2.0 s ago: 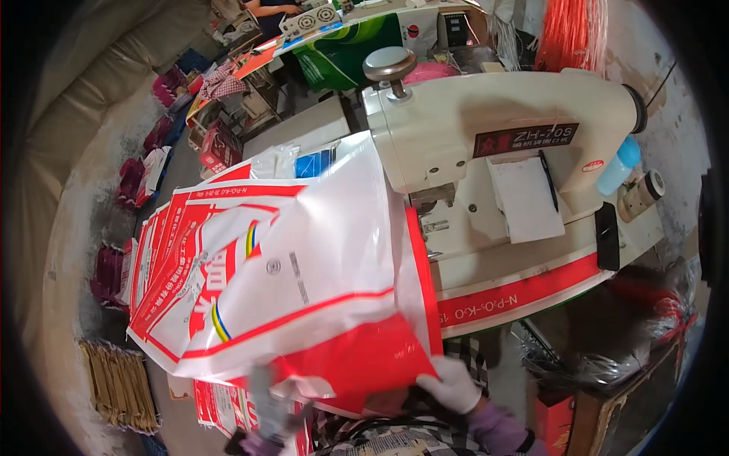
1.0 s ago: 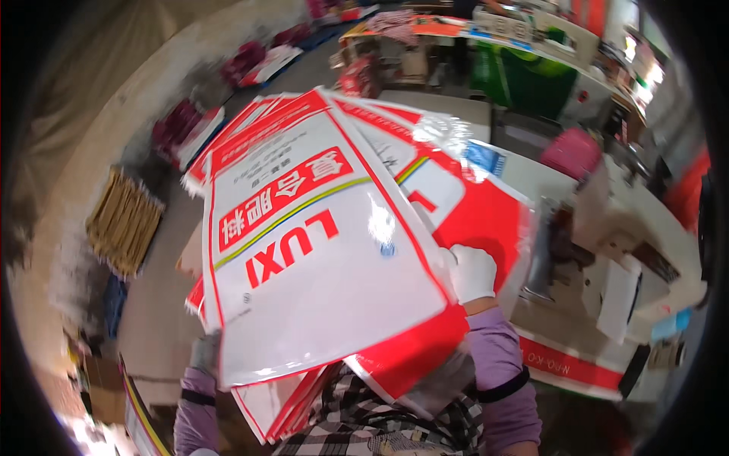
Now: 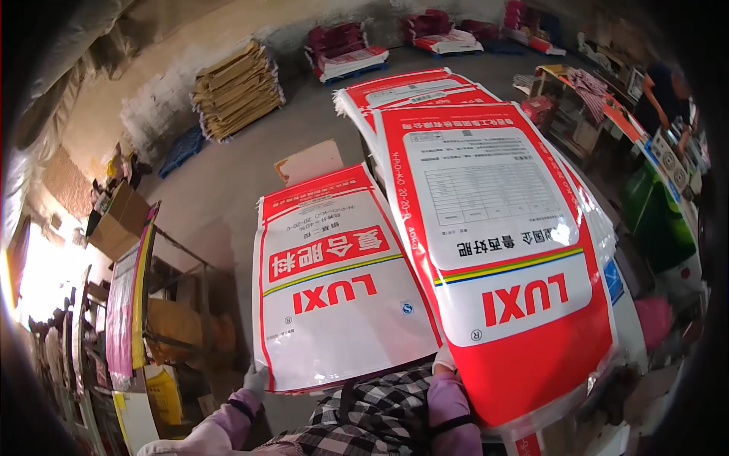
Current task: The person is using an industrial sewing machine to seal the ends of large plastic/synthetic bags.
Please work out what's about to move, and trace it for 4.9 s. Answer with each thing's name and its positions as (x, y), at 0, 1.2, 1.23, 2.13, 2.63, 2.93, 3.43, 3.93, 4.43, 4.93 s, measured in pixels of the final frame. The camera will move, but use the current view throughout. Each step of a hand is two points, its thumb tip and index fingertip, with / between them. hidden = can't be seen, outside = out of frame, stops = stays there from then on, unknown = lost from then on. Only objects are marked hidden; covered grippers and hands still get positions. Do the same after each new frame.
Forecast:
red and white LUXI woven bag: (336, 274) (445, 394) stops
red and white LUXI woven bag: (492, 234) (498, 239) (500, 237) (518, 240) (524, 243) (519, 235) (515, 238) (483, 261) (490, 269) (487, 266)
left hand: (265, 366)/(264, 363) (427, 242)/(448, 239) (427, 240)/(449, 237) (517, 384)/(518, 388) (518, 376)/(516, 378) (487, 361)/(483, 354) (516, 350)/(516, 351) (336, 351)/(352, 352) (345, 325)/(343, 316) (283, 244)/(295, 224)
right hand: (445, 335)/(455, 330) (504, 388)/(524, 378) (502, 400)/(520, 390) (516, 383)/(509, 382) (478, 394)/(494, 393) (488, 379)/(493, 380) (527, 370)/(513, 364) (543, 373)/(545, 369) (547, 405)/(558, 396) (578, 386)/(585, 368)

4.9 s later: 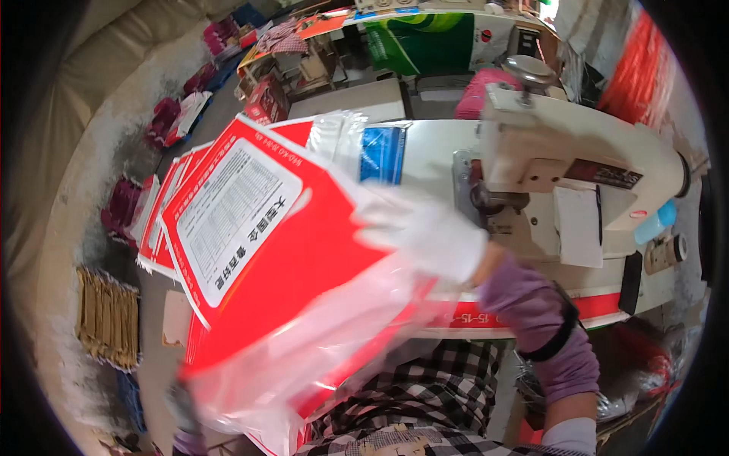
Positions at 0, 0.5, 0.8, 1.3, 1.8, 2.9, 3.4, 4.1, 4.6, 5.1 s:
red and white LUXI woven bag: (290, 251) (353, 274) (380, 279) (370, 210) (343, 216) (376, 211) (379, 202) (369, 237) (378, 230) (366, 227)
left hand: (174, 379)/(167, 364) (427, 157)/(432, 147) (451, 194)/(457, 193) (453, 273)/(464, 268) (395, 345)/(377, 352) (404, 350)/(415, 331) (441, 342)/(438, 324) (413, 314)/(406, 275) (405, 270)/(395, 262) (382, 279)/(377, 262)
right hand: (391, 247)/(369, 234) (488, 361)/(492, 349) (484, 393)/(489, 380) (467, 356)/(473, 328) (391, 314)/(397, 290) (436, 315)/(466, 283) (456, 265)/(461, 251) (448, 343)/(436, 327) stops

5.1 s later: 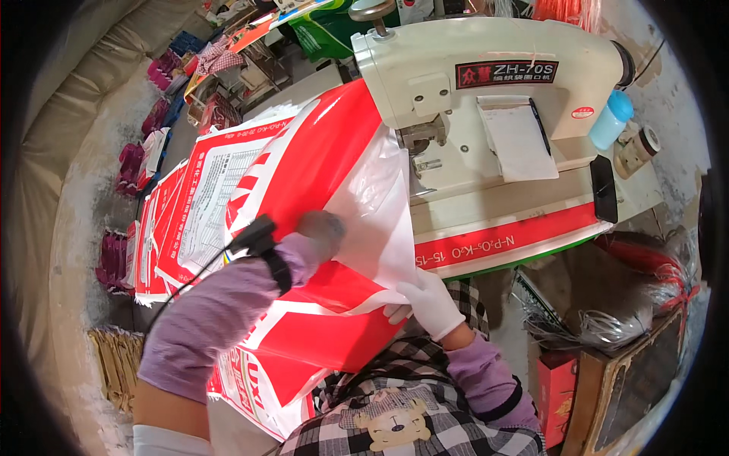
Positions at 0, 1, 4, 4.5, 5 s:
red and white LUXI woven bag: (302, 199) (283, 205) (288, 226) (288, 185) (225, 235)
left hand: (336, 246)/(329, 232) (380, 350)/(376, 340) (415, 214)/(408, 186) (215, 283)/(215, 265) (182, 324)/(190, 318)
right hand: (402, 286)/(388, 279) (415, 348)/(400, 321) (392, 328)/(396, 329) (386, 302)/(386, 289) (292, 324)/(293, 310)

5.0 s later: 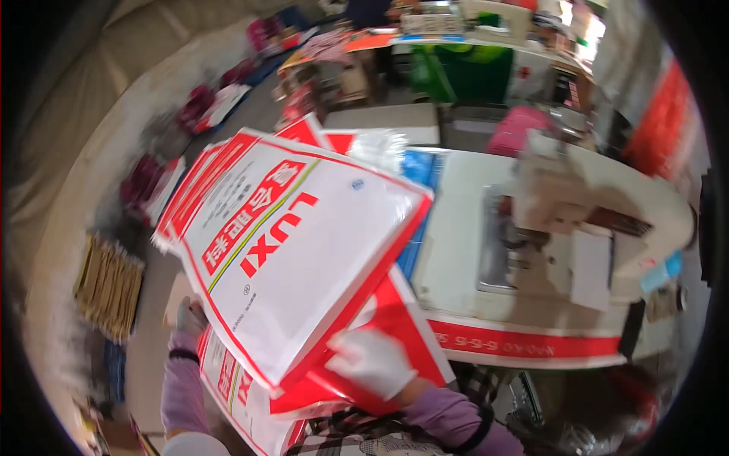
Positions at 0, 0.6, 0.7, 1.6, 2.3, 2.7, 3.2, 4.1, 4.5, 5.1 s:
red and white LUXI woven bag: (290, 239) (188, 373) (200, 387) (262, 354) (237, 354) stops
red and white LUXI woven bag: (370, 331) (370, 331) (370, 331) (370, 331) (314, 242) (310, 202) (328, 208) (321, 218) (323, 216) (308, 254)
left hand: (191, 293)/(201, 290) outside outside (271, 452)/(255, 451) (296, 300)/(289, 266) (278, 227)/(273, 208) (385, 294)/(392, 281) (402, 300)/(406, 294) (390, 302)/(390, 312) (247, 394)/(259, 380)
right hand: (336, 362)/(340, 348) (298, 371)/(278, 353) (310, 371)/(294, 358) (430, 369)/(442, 349) (460, 193)/(467, 171) (440, 190)/(436, 187) (446, 299)/(440, 298) (390, 317)/(402, 311) (390, 328)/(387, 321) (433, 263)/(434, 264)

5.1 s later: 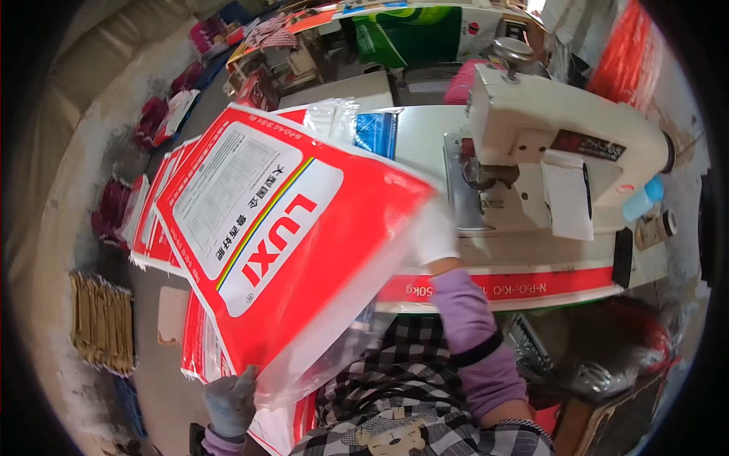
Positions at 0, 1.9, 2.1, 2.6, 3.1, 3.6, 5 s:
red and white LUXI woven bag: (279, 228) (353, 242) (354, 173) (311, 198) (316, 214) (352, 183) (339, 205)
left hand: (248, 384)/(256, 366) (437, 184)/(441, 180) (444, 238)/(445, 228) (410, 329)/(407, 347) (402, 367)/(406, 357) (428, 276)/(420, 267) (424, 383)/(431, 378)
right hand: (406, 219)/(408, 221) (470, 378)/(472, 361) (464, 319)/(468, 291) (370, 312)/(373, 290) (443, 271)/(464, 249) (455, 272)/(466, 242) (459, 269)/(477, 241)

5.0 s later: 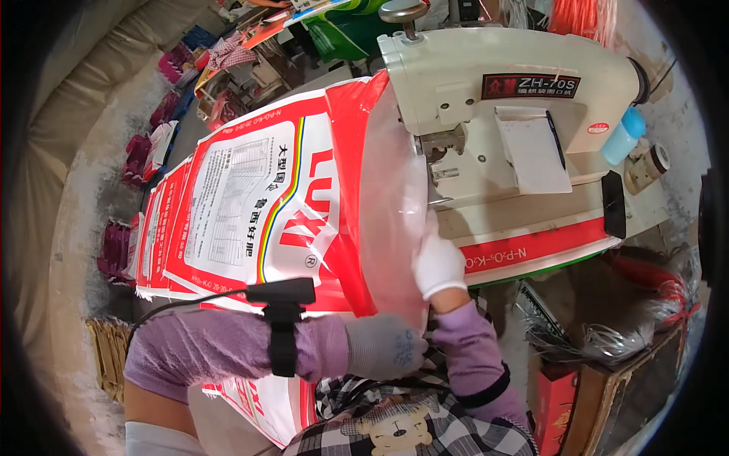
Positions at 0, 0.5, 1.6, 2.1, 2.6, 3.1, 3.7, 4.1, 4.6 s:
red and white LUXI woven bag: (296, 205) (298, 226) (262, 221) (262, 224) (272, 236) (278, 167) (196, 323) (263, 380) (249, 359)
left hand: (398, 367)/(407, 361) (407, 364)/(406, 360) (232, 279)/(237, 252) (402, 211)/(410, 180) (335, 356)/(322, 328) (194, 265)/(193, 251) (217, 442)/(220, 438) outside (324, 447)/(325, 445)
right hand: (420, 245)/(436, 212) (406, 200)/(416, 168) (379, 341)/(374, 325) (394, 345)/(390, 340) (419, 320)/(419, 319) (333, 276)/(335, 264) (250, 275)/(232, 259) (339, 311)/(327, 300) (289, 346)/(278, 333)

